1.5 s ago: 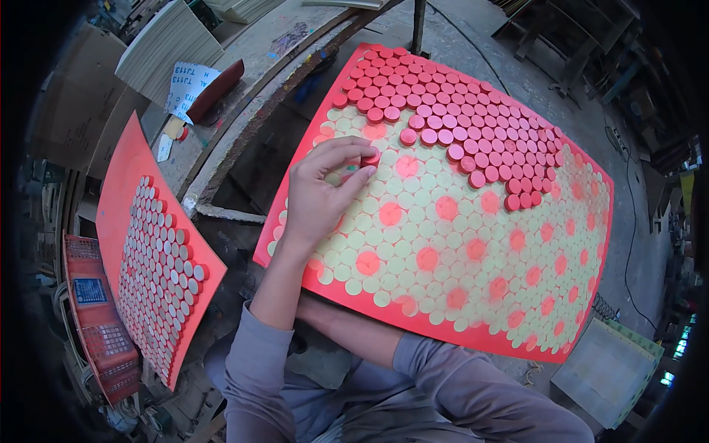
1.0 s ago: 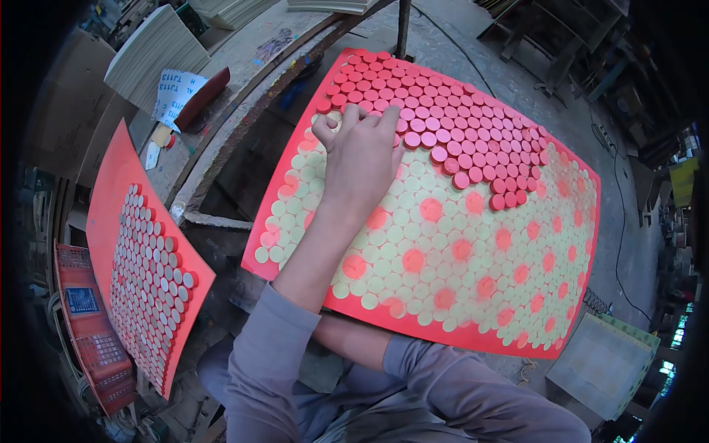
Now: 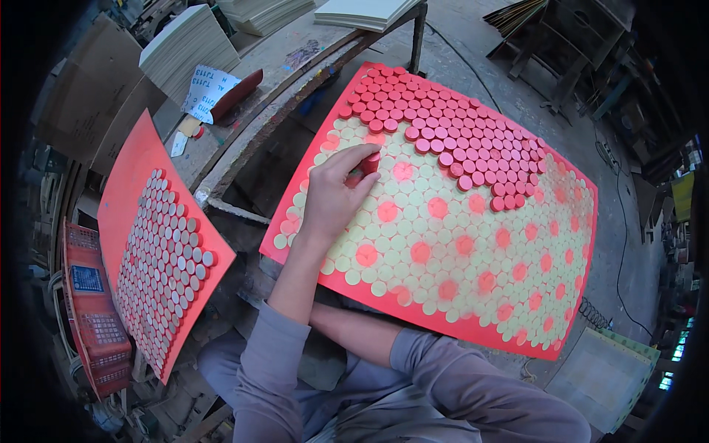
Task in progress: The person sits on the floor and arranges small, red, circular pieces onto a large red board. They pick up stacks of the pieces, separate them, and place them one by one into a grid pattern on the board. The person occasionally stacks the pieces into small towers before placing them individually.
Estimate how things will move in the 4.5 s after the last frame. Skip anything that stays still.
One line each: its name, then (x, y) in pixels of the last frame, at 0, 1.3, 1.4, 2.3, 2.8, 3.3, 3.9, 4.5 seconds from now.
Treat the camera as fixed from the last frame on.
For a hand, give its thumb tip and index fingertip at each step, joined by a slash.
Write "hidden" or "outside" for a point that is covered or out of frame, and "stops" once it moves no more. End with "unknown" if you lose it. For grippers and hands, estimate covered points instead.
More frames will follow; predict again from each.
stack of red wooden discs: (370, 164) (439, 244) (439, 244) (440, 248) (468, 211) (471, 178) (509, 196) (502, 198)
left hand: (386, 171)/(386, 142) (436, 256)/(438, 232) (436, 256)/(435, 233) (423, 251)/(435, 213) (401, 233)/(407, 209) (376, 314)/(386, 300) (378, 337)/(387, 328) (382, 343)/(391, 335)
right hand: (262, 281)/(256, 273) (440, 260)/(449, 246) (438, 259)/(449, 246) (433, 262)/(450, 243) (457, 221)/(472, 209) (466, 189)/(476, 170) (495, 205)/(518, 191) (492, 208)/(513, 193)

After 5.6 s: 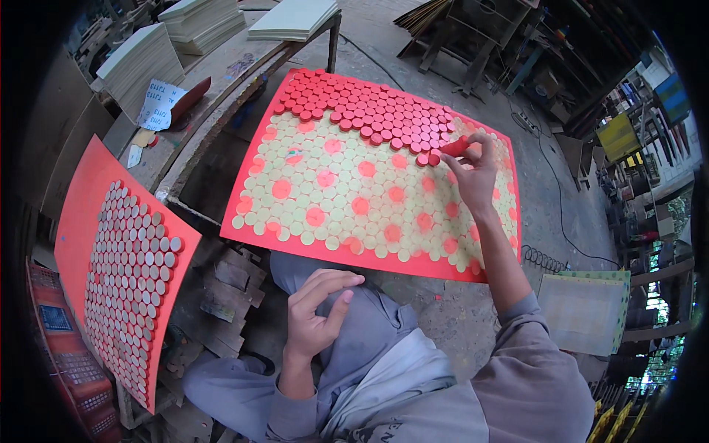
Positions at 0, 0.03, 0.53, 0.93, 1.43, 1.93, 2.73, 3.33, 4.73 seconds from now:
stack of red wooden discs: (454, 147) (453, 148) (441, 153) (393, 224) (377, 258) (379, 255) (386, 269) (371, 269) (280, 344)
left hand: (351, 291)/(355, 281) (351, 291)/(356, 280) (353, 289)/(357, 278) (350, 281)/(340, 254) (345, 300)/(342, 266) (342, 300)/(343, 264) (355, 299)/(346, 268) (358, 295)/(350, 271) (310, 366)/(277, 326)
right hand: (443, 156)/(465, 142) (441, 158)/(462, 143) (431, 167)/(446, 147) (391, 239)/(410, 210) (376, 277)/(404, 230) (381, 270)/(404, 222) (375, 292)/(411, 251) (361, 299)/(383, 246) (295, 346)/(265, 322)

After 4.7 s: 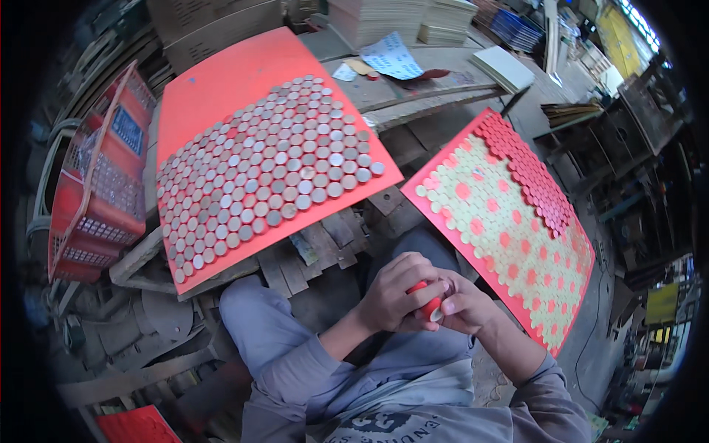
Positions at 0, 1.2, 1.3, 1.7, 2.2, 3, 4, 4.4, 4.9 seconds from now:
stack of red wooden discs: (427, 301) (426, 353) hidden hidden hidden (356, 271) (348, 273) (351, 266) (357, 280)
left hand: (444, 331)/(448, 284) (427, 348)/(419, 338) (428, 349)/(419, 342) (410, 330)/(402, 321) (379, 310)/(373, 302) (370, 270)/(367, 268) (363, 268)/(358, 266) (360, 266)/(359, 269) (378, 284)/(380, 242)
right hand: (443, 309)/(408, 280) (350, 305)/(352, 304) (344, 312)/(349, 305) (347, 326)/(350, 320) (347, 330)/(350, 325) (388, 370)/(389, 361) (267, 93)/(266, 93) (264, 77)/(263, 74) (366, 309)/(349, 270)

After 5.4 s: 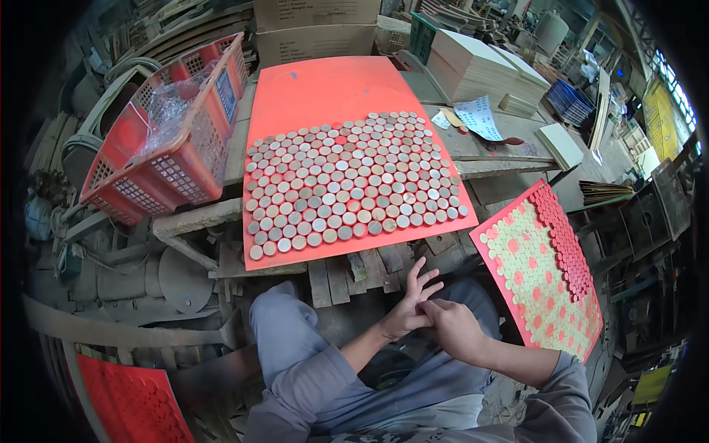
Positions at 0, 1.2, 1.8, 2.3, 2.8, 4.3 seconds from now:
stack of red wooden discs: hidden (366, 106) (352, 106) (353, 102) (346, 110) (330, 112)
left hand: (439, 322)/(423, 258) (436, 300)/(446, 289) stops
right hand: (428, 327)/(424, 309) (376, 115)/(359, 113) (362, 113)/(349, 111) (359, 111)/(348, 107) (354, 116)/(342, 114) (336, 115)/(331, 112)

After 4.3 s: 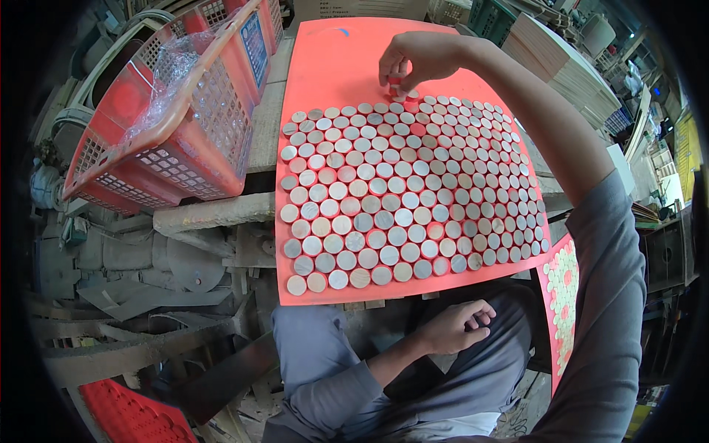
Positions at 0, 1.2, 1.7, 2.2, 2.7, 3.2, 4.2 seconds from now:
stack of red wooden discs: (395, 86) (398, 80) (371, 81) (380, 81) (383, 82) (363, 91) hidden
left hand: (486, 334)/(492, 315) (485, 333)/(490, 316) (485, 332)/(490, 317) (483, 331)/(491, 318) (484, 331)/(490, 316) (484, 333)/(489, 315) (473, 322)/(478, 316)
right hand: (403, 92)/(395, 87) (398, 80)/(402, 78) (370, 80)/(369, 78) (378, 81)/(377, 81) (382, 85)/(381, 79) (358, 89)/(363, 93) (631, 198)/(627, 187)

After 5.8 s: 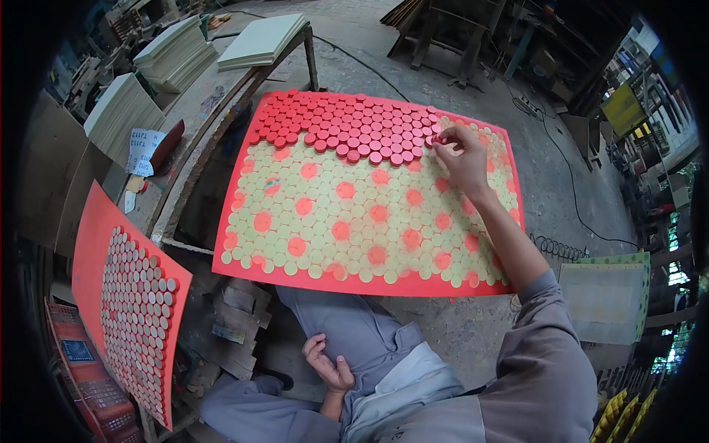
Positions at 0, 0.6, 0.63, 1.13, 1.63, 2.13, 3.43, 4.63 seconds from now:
stack of red wooden discs: (436, 140) (437, 125) (439, 125) (439, 115) (441, 105) (439, 105) (436, 115) (430, 140)
left hand: (343, 357)/(323, 345) (344, 235)/(334, 208) stops
right hand: (436, 147)/(441, 140) (437, 133)/(446, 125) (436, 134)/(445, 124) (436, 122)/(447, 110) (438, 112)/(449, 98) (434, 113)/(443, 94) (427, 127)/(444, 102) (419, 163)/(450, 115)

